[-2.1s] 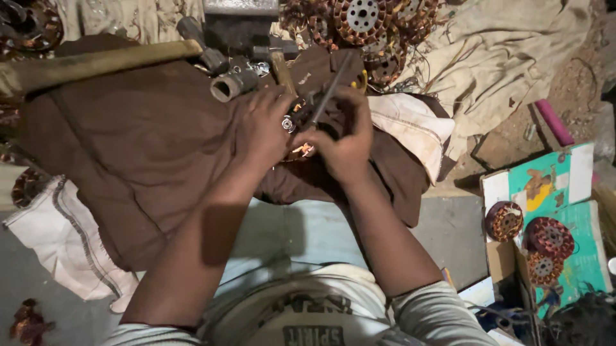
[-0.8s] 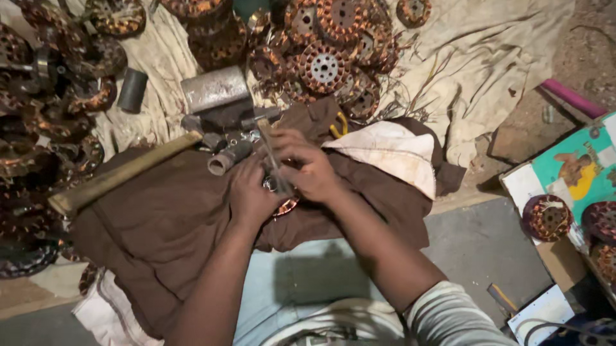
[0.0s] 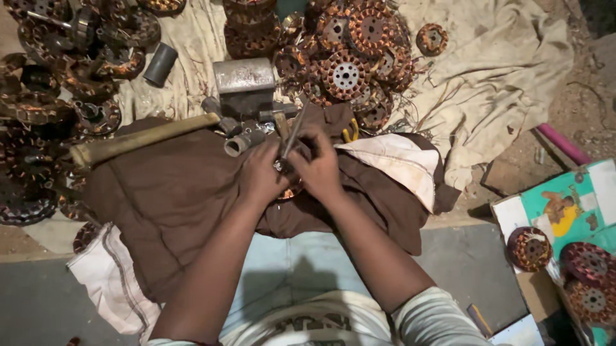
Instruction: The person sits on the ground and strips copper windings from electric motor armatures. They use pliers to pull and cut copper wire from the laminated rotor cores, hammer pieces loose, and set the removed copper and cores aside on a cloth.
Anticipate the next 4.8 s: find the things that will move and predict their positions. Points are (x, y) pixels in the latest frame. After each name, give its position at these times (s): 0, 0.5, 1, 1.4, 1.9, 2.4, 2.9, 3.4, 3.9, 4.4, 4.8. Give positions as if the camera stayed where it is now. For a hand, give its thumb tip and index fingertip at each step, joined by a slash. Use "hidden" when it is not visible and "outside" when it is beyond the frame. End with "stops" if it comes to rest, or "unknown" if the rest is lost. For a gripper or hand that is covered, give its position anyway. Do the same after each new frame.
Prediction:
copper-wound motor armature with shaft and bearing: (286, 177) (290, 179) (289, 179) (289, 179) (288, 177) (289, 178) (288, 179) (290, 177) (288, 177) (294, 172) (298, 170)
metal bearing puller with T-handle: (288, 150) (292, 156) (291, 152) (292, 150) (293, 149) (292, 149) (297, 147) (297, 147) (295, 151) (311, 144) (315, 141)
left hand: (296, 171)/(284, 145) (299, 173)/(287, 139) (297, 177)/(286, 145) (299, 175)/(284, 147) (300, 175)/(284, 146) (302, 173)/(284, 143) (300, 173)/(287, 144) (301, 175)/(285, 145) (303, 177)/(287, 144) (305, 201)/(290, 144) (308, 184)/(292, 141)
right hand: (292, 151)/(298, 133) (300, 142)/(299, 127) (299, 145)/(296, 136) (298, 146)/(293, 128) (298, 147)/(294, 126) (298, 145)/(304, 114) (298, 146)/(302, 124) (305, 139)/(312, 132) (294, 164)/(294, 137) (309, 155)/(309, 134) (311, 152)/(314, 132)

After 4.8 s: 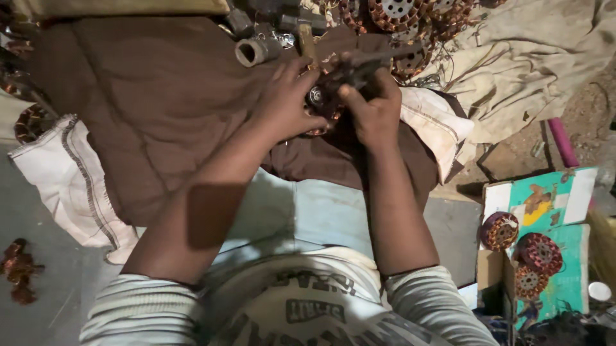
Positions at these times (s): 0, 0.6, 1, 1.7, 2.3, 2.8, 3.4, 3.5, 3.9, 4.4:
copper-wound motor armature with shaft and bearing: (317, 106) (321, 111) (323, 106) (326, 99) (323, 106) (325, 108) (328, 100) (328, 98) (323, 93) outside
metal bearing puller with T-handle: (352, 75) (349, 91) (353, 86) (378, 91) (376, 88) (372, 85) (373, 92) (372, 90) (377, 80) outside
left hand: (324, 125)/(319, 68) (326, 142)/(326, 66) (326, 133)/(325, 65) (328, 137)/(330, 62) (326, 138)/(330, 57) (325, 141)/(329, 69) (335, 134)/(317, 58) (337, 130)/(313, 61) (339, 117)/(325, 71) outside
right hand: (345, 88)/(354, 63) (358, 68)/(357, 75) (349, 69)/(350, 67) (413, 63)/(393, 81) (405, 60)/(381, 81) (387, 59)/(368, 80) (409, 56)/(391, 59) (410, 58)/(391, 61) (412, 49)/(395, 41) outside

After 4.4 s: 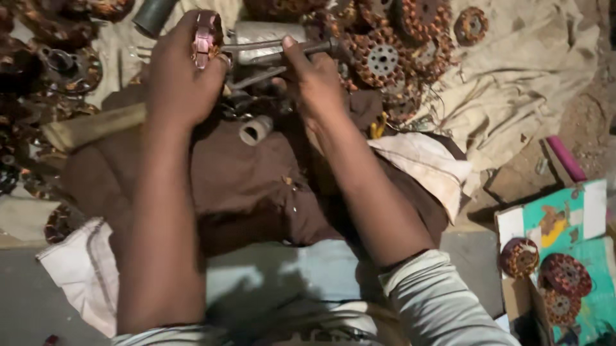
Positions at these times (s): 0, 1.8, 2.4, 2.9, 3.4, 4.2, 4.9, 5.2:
copper-wound motor armature with shaft and bearing: (205, 40) (197, 31) (197, 27) (201, 22) (192, 24) (201, 20) (349, 154) (347, 180)
metal bearing puller with T-handle: (284, 58) (264, 40) (272, 42) (266, 40) (253, 37) (260, 41) (419, 147) (411, 177)
long grey metal pipe: (256, 130) (256, 130) (267, 119) (313, 23) (283, 17) (314, 77) (335, 119) (335, 119)
left hand: (218, 60)/(205, 18) (211, 16)/(200, 22) (207, 16)/(192, 9) (206, 8)/outside outside (206, 11)/outside (341, 137)/(339, 112) (337, 173)/(329, 138)
right hand: (301, 46)/(293, 62) (255, 62)/(265, 41) (269, 134)/(270, 109) (275, 79)/(311, 21) (272, 69)/(308, 16) (253, 73)/(258, 27) (384, 169)/(380, 141) (389, 189)/(379, 172)

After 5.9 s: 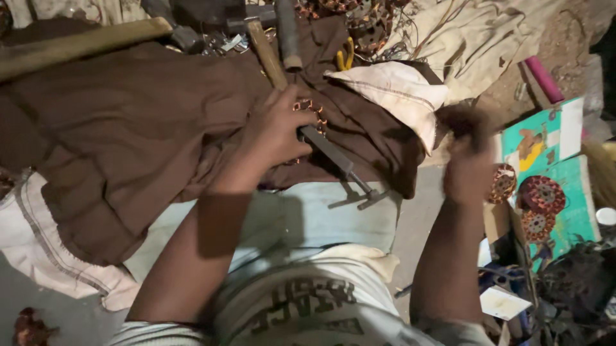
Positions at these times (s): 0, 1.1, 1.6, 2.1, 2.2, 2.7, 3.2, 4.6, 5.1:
copper-wound motor armature with shaft and bearing: (300, 127) (299, 125) (301, 118) (302, 119) (303, 118) (301, 123) (300, 123) (302, 100) (303, 101)
metal bearing puller with T-handle: (337, 161) (352, 144) (352, 130) (355, 124) (356, 118) (350, 116) (350, 90) (352, 70) (345, 76)
left hand: (306, 145)/(313, 123) (296, 143)/(315, 104) (308, 149)/(317, 104) (314, 139)/(321, 102) (315, 138)/(322, 102) (315, 134)/(317, 101) (312, 127)/(313, 89) (311, 124)/(308, 60) (311, 125)/(309, 56)
right hand: (413, 140)/(426, 101) (396, 151)/(379, 136) (392, 146)/(377, 123) (406, 124)/(387, 108) (396, 122)/(390, 101) (381, 103)/(366, 103) (422, 83)/(374, 65) (396, 39)/(357, 57) (387, 43)/(347, 63)

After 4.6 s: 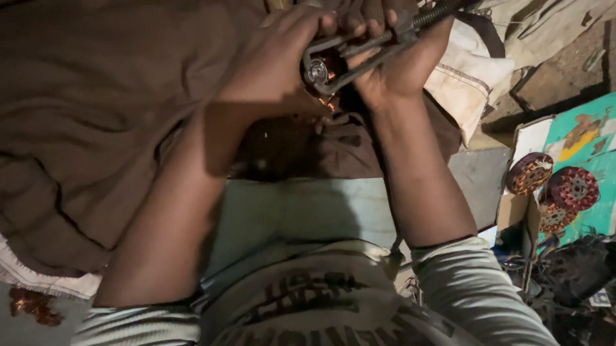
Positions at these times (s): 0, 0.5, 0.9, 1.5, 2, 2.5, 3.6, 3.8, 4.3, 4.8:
copper-wound motor armature with shaft and bearing: (316, 77) (318, 78) (318, 84) (315, 83) (313, 81) (309, 79) (317, 81) (312, 87) (306, 87) (300, 91)
metal bearing puller with T-handle: (390, 37) (378, 46) (381, 44) (370, 43) (372, 49) (379, 60) (380, 52) (377, 63) (370, 77) (359, 88)
left hand: (325, 108)/(329, 19) (325, 108)/(332, 13) (327, 94)/(326, 36) (325, 93)/(328, 31) (331, 95)/(331, 27) (335, 103)/(329, 24) (338, 92)/(332, 43) (336, 104)/(336, 44) (323, 102)/(330, 55) (314, 119)/(326, 54)
right hand: outside/(400, 19) (449, 2)/(385, 27) (436, 13)/(387, 30) (415, 33)/(411, 23) (406, 44)/(413, 32) (403, 48)/(414, 22) (429, 69)/(421, 39) (447, 25)/(440, 32) (458, 61)/(464, 37) (385, 110)/(375, 79)

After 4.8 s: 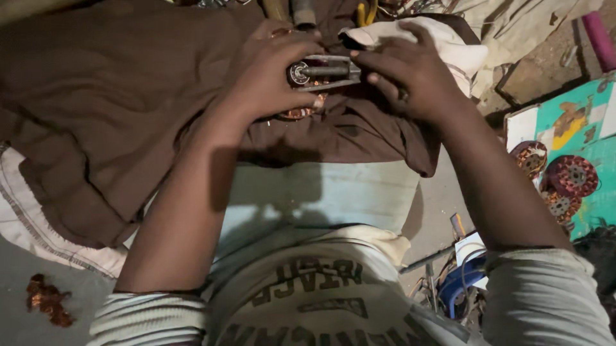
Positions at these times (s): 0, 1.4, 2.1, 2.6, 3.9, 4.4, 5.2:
copper-wound motor armature with shaft and bearing: (298, 79) (303, 105) (307, 93) (301, 91) stops
metal bearing puller with T-handle: (350, 71) (356, 112) (358, 117) (350, 120) (355, 112) (353, 113) (353, 118)
left hand: (312, 104)/(319, 43) (334, 88)/(335, 58) (311, 123)/(326, 85) (306, 121)/(319, 81) (311, 116)/(323, 76) (310, 116)/(324, 79) (309, 115)/(325, 73)
right hand: (375, 88)/(363, 60) (378, 125)/(361, 93) (407, 114)/(417, 88) (394, 155)/(368, 126) (405, 147)/(432, 104) (394, 143)/(405, 128) (390, 127)/(406, 88)

